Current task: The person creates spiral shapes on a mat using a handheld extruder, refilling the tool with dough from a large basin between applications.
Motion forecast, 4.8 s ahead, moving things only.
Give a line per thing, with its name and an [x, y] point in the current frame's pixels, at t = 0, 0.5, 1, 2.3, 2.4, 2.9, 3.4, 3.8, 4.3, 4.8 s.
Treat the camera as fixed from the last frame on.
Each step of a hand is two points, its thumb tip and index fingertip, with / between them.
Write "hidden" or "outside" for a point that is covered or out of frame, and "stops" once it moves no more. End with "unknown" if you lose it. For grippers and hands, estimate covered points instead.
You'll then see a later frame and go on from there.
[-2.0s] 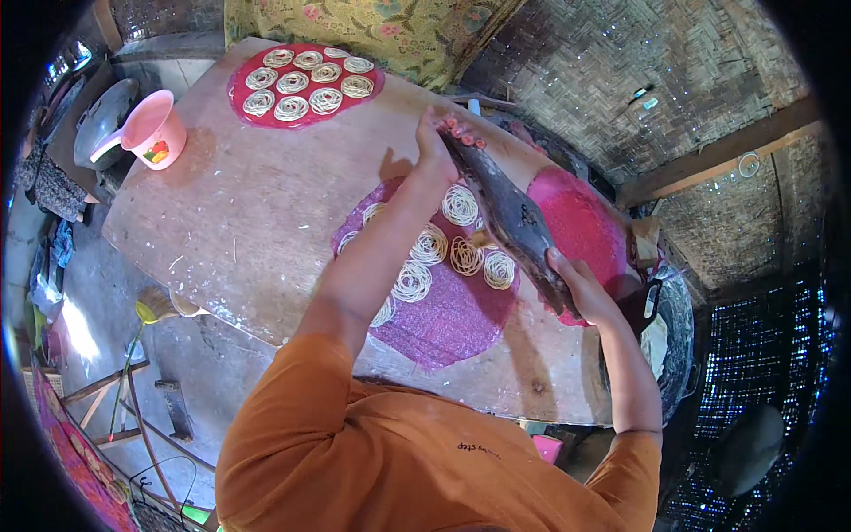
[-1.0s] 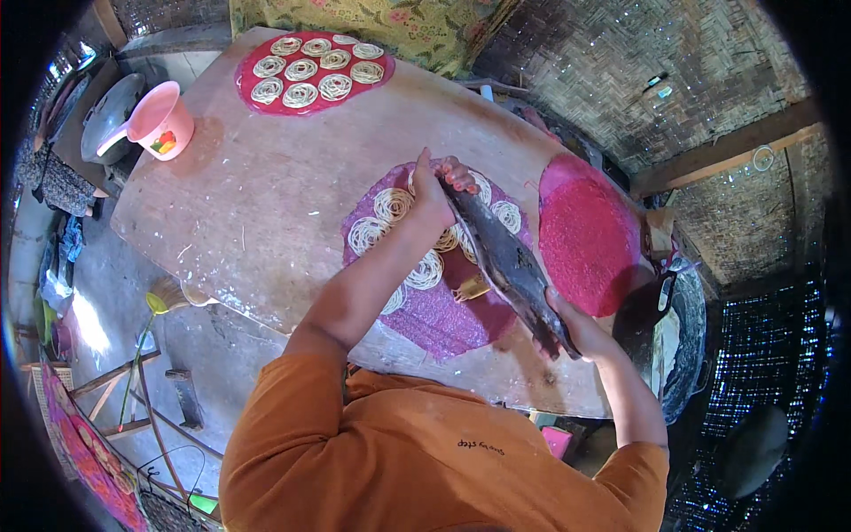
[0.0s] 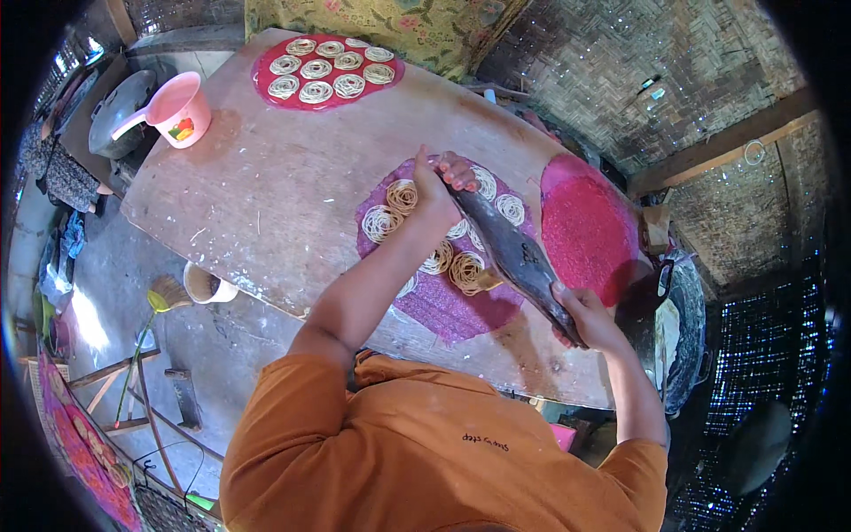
wooden extruder plunger with white piston: [516, 255] [481, 239] [475, 280] [691, 265] [689, 285] [612, 301] [574, 293] [629, 289] [613, 184] [477, 162]
wooden extruder handle with brass barrel: [495, 273] [467, 256] hidden [662, 213] [659, 200] [623, 251] [564, 244] [637, 220] [671, 251] [603, 169]
long dough spatula: hidden [660, 369] [660, 369] [660, 369] [660, 369] [696, 347] [668, 322] [687, 320] [721, 304] [686, 279]
left hand: [426, 140]/[441, 166] [390, 129]/[404, 155] [472, 317]/[480, 286] [674, 236]/[675, 215] [673, 238]/[678, 217] [632, 277]/[635, 252] [572, 249]/[577, 227] [645, 238]/[654, 220] [672, 253]/[680, 228] [619, 203]/[630, 179]
right hand: [559, 283]/[554, 320] [520, 262]/[522, 296] [564, 293]/[558, 292] [698, 312]/[690, 300] [675, 333]/[677, 334] [698, 361]/[695, 361] [670, 332]/[669, 325] [689, 330]/[688, 324] [733, 334]/[735, 314] [702, 328]/[713, 298]

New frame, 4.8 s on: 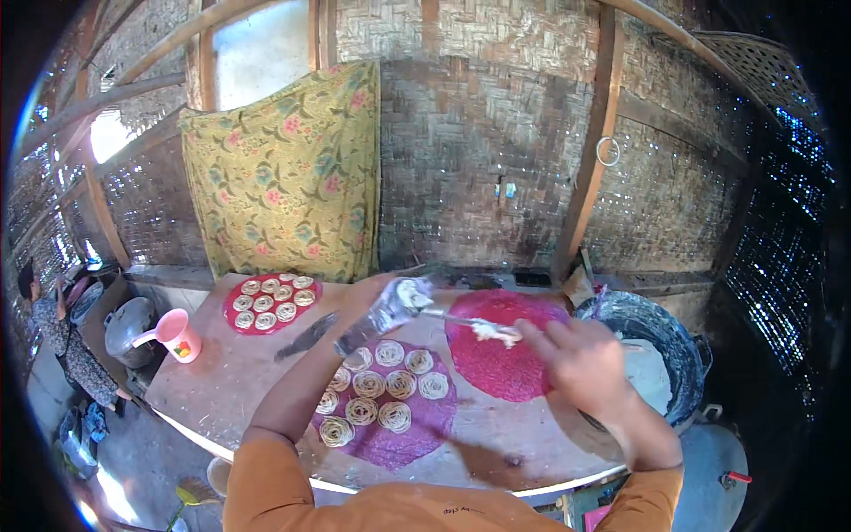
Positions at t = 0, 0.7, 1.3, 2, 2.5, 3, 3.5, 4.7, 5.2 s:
wooden extruder plunger with white piston: [314, 334] [367, 333] [421, 341] [535, 360] [455, 380] [485, 335] [457, 366] [436, 374] [409, 390]
wooden extruder handle with brass barrel: [403, 301] [455, 292] [394, 257] [416, 373] [423, 407] [450, 373] [442, 391] [427, 395] [393, 414]
long dough spatula: [489, 329] [509, 320] [638, 389] stops
left hand: [428, 313]/[435, 293] [456, 292]/[451, 277] [418, 274]/[421, 268] [432, 362]/[429, 345] [453, 441]/[471, 421] [384, 248]/[436, 238] [381, 326]/[403, 322] [360, 332]/[379, 331] [318, 339]/[335, 343]
right hand: [551, 350]/[531, 322] [531, 359]/[522, 332] [650, 385]/[652, 379] [525, 371]/[540, 324] [449, 443]/[462, 358] [549, 359]/[483, 414] [495, 373]/[488, 408] [471, 380]/[474, 410] [446, 391]/[445, 429]

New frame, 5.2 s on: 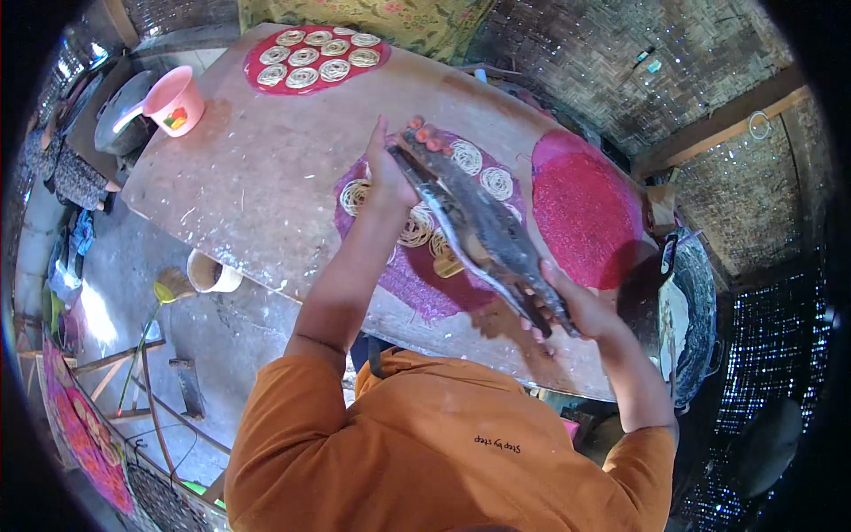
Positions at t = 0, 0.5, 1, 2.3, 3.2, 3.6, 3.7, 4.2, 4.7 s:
wooden extruder plunger with white piston: [503, 233] [441, 226] [436, 233] [495, 269] [476, 249] [309, 214] [259, 193] [233, 203] [231, 199]
wooden extruder handle with brass barrel: [468, 259] [419, 257] [420, 264] [474, 290] [457, 266] [291, 246] [242, 225] [213, 223] [213, 223]
round red mesh mat: [585, 219] [585, 219] [585, 219] [585, 219] [585, 219] [585, 219] [587, 214] [585, 202] [505, 161]
left hand: [381, 113]/[410, 125] [316, 129]/[337, 140] [313, 142]/[331, 153] [386, 157]/[403, 179] [381, 142]/[394, 166] [100, 117]/[153, 164] [74, 139]/[141, 177] [134, 112]/[176, 143] [119, 119]/[169, 154]
right hand: [551, 257]/[519, 298] [505, 250]/[498, 303] [496, 257]/[501, 304] [549, 293]/[542, 333] [521, 277]/[519, 310] [553, 237]/[559, 231] [556, 240]/[569, 225] [594, 225]/[593, 223] [465, 201]/[462, 183]

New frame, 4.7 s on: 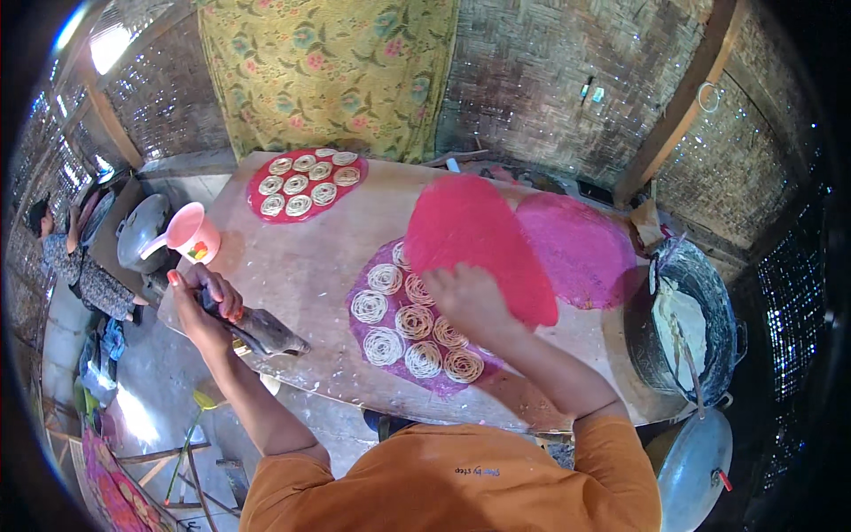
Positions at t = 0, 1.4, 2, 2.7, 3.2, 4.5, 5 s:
wooden extruder plunger with white piston: [263, 329] [241, 347] [250, 348] [430, 329] [535, 364] [601, 301] [597, 301]
wooden extruder handle with brass barrel: [253, 346] [236, 369] [241, 370] [413, 353] [534, 394] [577, 250] [573, 261]
long dough spatula: [690, 364] [690, 364] [690, 364] [690, 364] [690, 364] [699, 347] [706, 328]
round red mesh mat: [476, 249] [427, 293] [431, 302] [441, 304] stops
left hand: [166, 273]/[210, 298] [140, 331]/[178, 348] [139, 336]/[176, 349] [396, 342]/[403, 298] [530, 391]/[556, 360] [600, 273]/[601, 257] [598, 275]/[598, 258]
right hand: [444, 296]/[438, 282] [413, 346]/[407, 334] [397, 371]/[402, 364] [465, 374]/[470, 357] [588, 334]/[573, 311] [704, 368]/[701, 368] [705, 332]/[705, 335]

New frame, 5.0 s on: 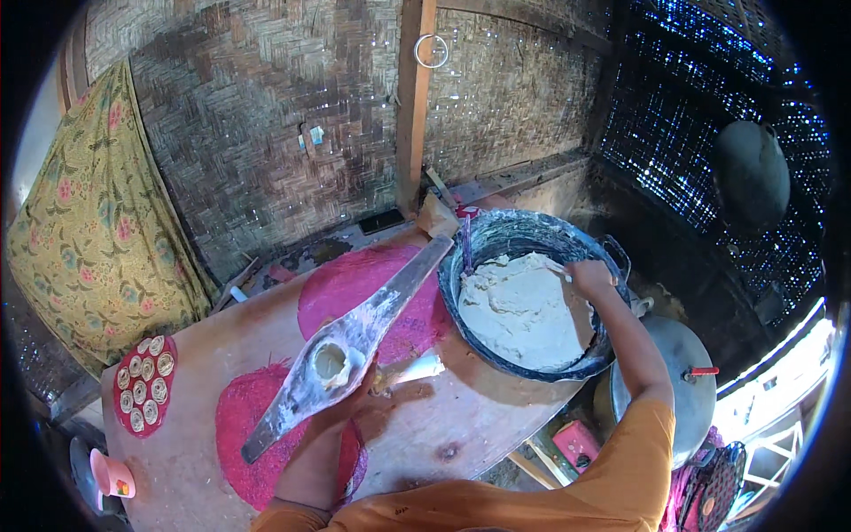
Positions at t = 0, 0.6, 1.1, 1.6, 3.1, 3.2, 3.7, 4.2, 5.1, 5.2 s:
wooden extruder plunger with white piston: [384, 380] [335, 375] [229, 448] [172, 483] hidden [179, 467] [194, 431] [271, 478] [292, 470] [284, 475]
wooden extruder handle with brass barrel: [331, 362] [311, 302] [339, 361] [203, 420] [209, 394] [196, 389] [242, 356] [138, 392] [275, 494] [294, 472]
long dough spatula: [566, 275] [575, 270] [435, 360] [238, 466] [218, 406] [245, 436] [313, 399] [539, 356] stops
left hand: [369, 355]/[357, 339] [351, 318]/[339, 282] [350, 382]/[341, 349] [215, 423]/[202, 400] [242, 405]/[218, 382] [230, 396]/[206, 373] [255, 359]/[234, 337] [159, 404]/[159, 394] [304, 502]/[301, 479] [335, 501]/[335, 478]
right hand: [571, 275]/[574, 275] [601, 273]/[590, 267] [512, 336]/[476, 326] [307, 461]/[259, 443] [292, 433]/[251, 409] [307, 441]/[271, 419] [375, 420]/[355, 394] [440, 398]/[420, 380] [327, 521]/[273, 438] [328, 530]/[265, 451]

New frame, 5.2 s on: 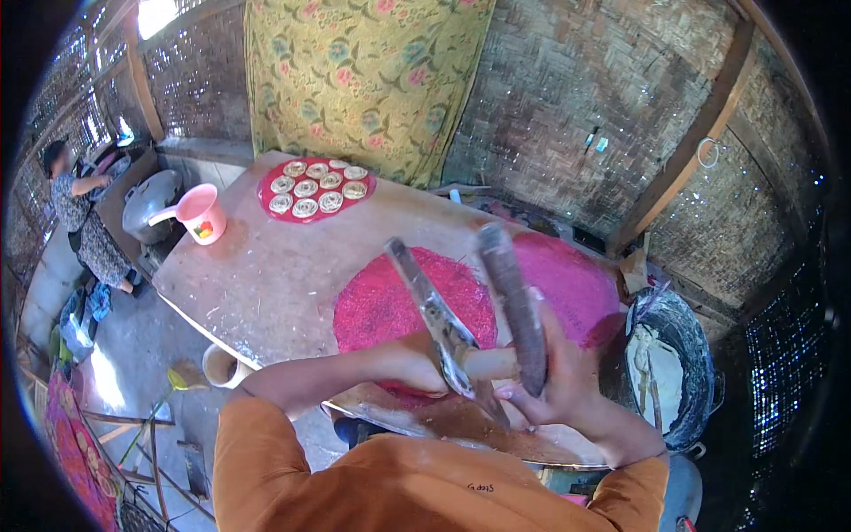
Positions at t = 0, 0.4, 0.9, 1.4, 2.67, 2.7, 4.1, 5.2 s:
wooden extruder plunger with white piston: [523, 326] [521, 299] [420, 250] [369, 252] [357, 263] [357, 260] [388, 244] [410, 221]
wooden extruder handle with brass barrel: [449, 343] [433, 345] [377, 302] [352, 286] [344, 286] [344, 283] [377, 265] [402, 241]
left hand: [465, 388]/[474, 372] [429, 391]/[450, 307] [299, 164]/[364, 154] [280, 222]/[297, 214] [274, 218]/[289, 219] [273, 214]/[289, 214] [309, 206]/[316, 210] [332, 188]/[341, 193]
right hand: [494, 396]/[526, 299] [555, 360]/[474, 342] [490, 298]/[418, 331] [398, 269]/[397, 299] [393, 288]/[399, 308] [394, 287]/[400, 306] [416, 264]/[428, 280] [439, 224]/[456, 250]

